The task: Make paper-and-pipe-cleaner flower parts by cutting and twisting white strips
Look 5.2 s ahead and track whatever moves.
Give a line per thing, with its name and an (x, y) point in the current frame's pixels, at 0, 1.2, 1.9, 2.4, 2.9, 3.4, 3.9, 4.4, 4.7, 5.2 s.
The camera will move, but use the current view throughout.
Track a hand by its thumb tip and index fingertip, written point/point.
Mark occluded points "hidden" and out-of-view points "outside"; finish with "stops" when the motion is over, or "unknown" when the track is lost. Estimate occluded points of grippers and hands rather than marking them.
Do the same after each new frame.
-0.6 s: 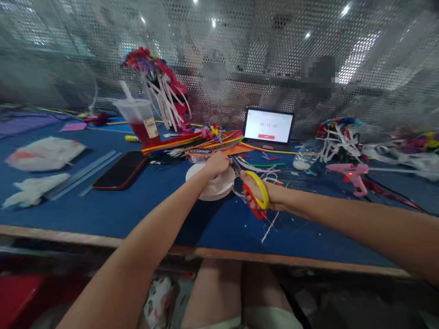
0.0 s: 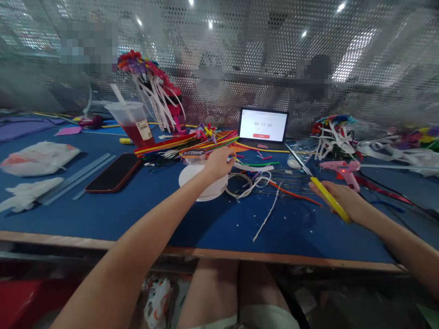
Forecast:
scissors with red and yellow handles: (321, 187) (330, 195) stops
white paper strip: (235, 181) (250, 152) (247, 190) (256, 209) (258, 207) (258, 207) (257, 207) (255, 205) (253, 205) (256, 206)
white pipe cleaner: (268, 214) (275, 213) (342, 153) (369, 176) (349, 182) (348, 187) (343, 187) (331, 187) (320, 184) (317, 184)
left hand: (234, 159)/(237, 157) (256, 128)/(258, 136) (258, 161)/(254, 168) (271, 179)/(268, 185) (271, 180)/(268, 186) (271, 180)/(268, 187) (270, 180)/(270, 185) (266, 176)/(264, 182) stops
right hand: (307, 186)/(317, 195) (276, 198)/(276, 200) (296, 157)/(295, 155) (296, 176)/(300, 174) (287, 185)/(290, 182) (286, 190)/(289, 188) (284, 190)/(287, 188) (280, 187)/(282, 185) (276, 181)/(273, 186) (270, 186)/(266, 178)

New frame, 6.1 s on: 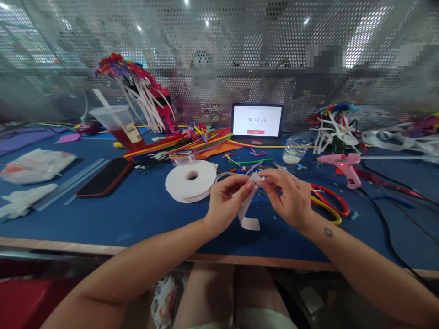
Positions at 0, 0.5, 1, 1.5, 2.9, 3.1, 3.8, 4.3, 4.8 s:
white paper strip: (244, 207) (245, 207) (246, 206) (247, 205) (251, 197) stops
white pipe cleaner: (287, 184) (287, 185) (284, 185) (280, 187) stops
left hand: (255, 185)/(254, 184) (254, 187)/(253, 188) (254, 186)/(255, 187) (253, 186)/(252, 186) (256, 188)/(254, 186) (256, 188)/(253, 187) (256, 191)/(254, 190) (258, 193)/(257, 194) (255, 192)/(258, 191)
right hand: (260, 184)/(257, 176) (261, 186)/(256, 180) (263, 186)/(255, 180) (260, 187)/(255, 184) (262, 188)/(259, 186) (262, 189)/(259, 188) (259, 191)/(256, 189) (262, 191)/(258, 189) (262, 189)/(261, 191)

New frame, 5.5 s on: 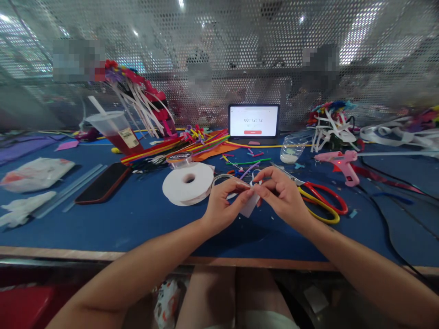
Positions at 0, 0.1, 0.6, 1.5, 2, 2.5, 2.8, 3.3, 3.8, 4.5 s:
white paper strip: (249, 203) (249, 203) (249, 204) (249, 203) (257, 198) (252, 198) stops
right hand: (255, 187)/(257, 182) (254, 188)/(256, 183) (254, 187)/(254, 182) (256, 192)/(253, 192) (263, 190)/(257, 187) (259, 194)/(254, 193) stops

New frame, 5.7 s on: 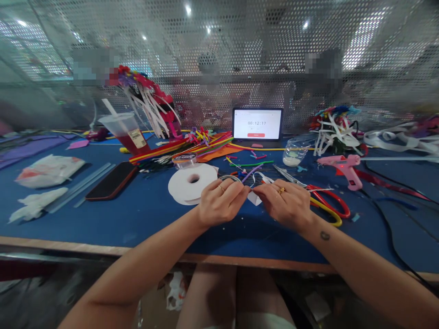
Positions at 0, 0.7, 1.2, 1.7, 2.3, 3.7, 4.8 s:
white paper strip: (254, 197) (260, 188) (249, 196) (247, 182) (242, 155) (253, 185) (253, 185)
white pipe cleaner: (283, 189) (284, 185) (280, 194) (279, 204) (279, 191) (285, 186) (280, 190)
left hand: (246, 191)/(248, 192) (254, 207)/(249, 200) (252, 189)/(254, 190) (244, 181)/(253, 185) (244, 180)/(250, 176) (247, 192)/(256, 191) (246, 190)/(256, 186)
right hand: (259, 193)/(255, 191) (269, 180)/(268, 180) (262, 192)/(264, 193) (260, 200)/(258, 205) (260, 194)/(259, 195) (262, 188)/(262, 186) (261, 189)/(259, 189)

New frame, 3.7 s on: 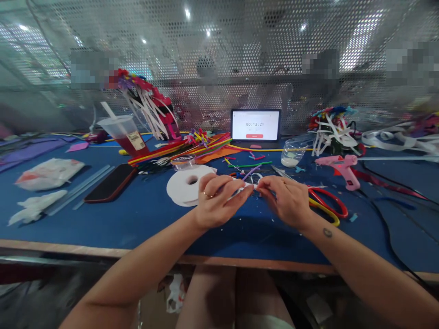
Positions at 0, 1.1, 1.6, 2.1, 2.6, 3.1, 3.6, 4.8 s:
white pipe cleaner: (281, 187) (277, 191) (276, 189) (276, 194) (274, 202) (279, 214) (273, 208) (274, 209)
left hand: (244, 194)/(253, 192) (243, 191)/(253, 187) (246, 190)/(250, 188) (246, 190)/(250, 187) (254, 191)/(252, 185) (250, 188)/(251, 190) (247, 185)/(247, 187) (250, 190)/(250, 192)

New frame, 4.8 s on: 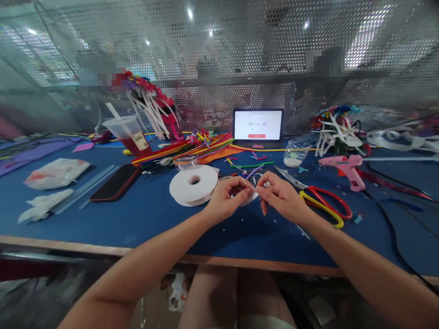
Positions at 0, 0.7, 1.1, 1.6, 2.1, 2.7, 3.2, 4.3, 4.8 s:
right hand: (256, 190)/(258, 191) (258, 188)/(260, 195) (256, 189)/(258, 195) (255, 191)/(257, 196) (255, 202)/(257, 196) (257, 190)/(257, 198) (254, 190)/(259, 200) stops

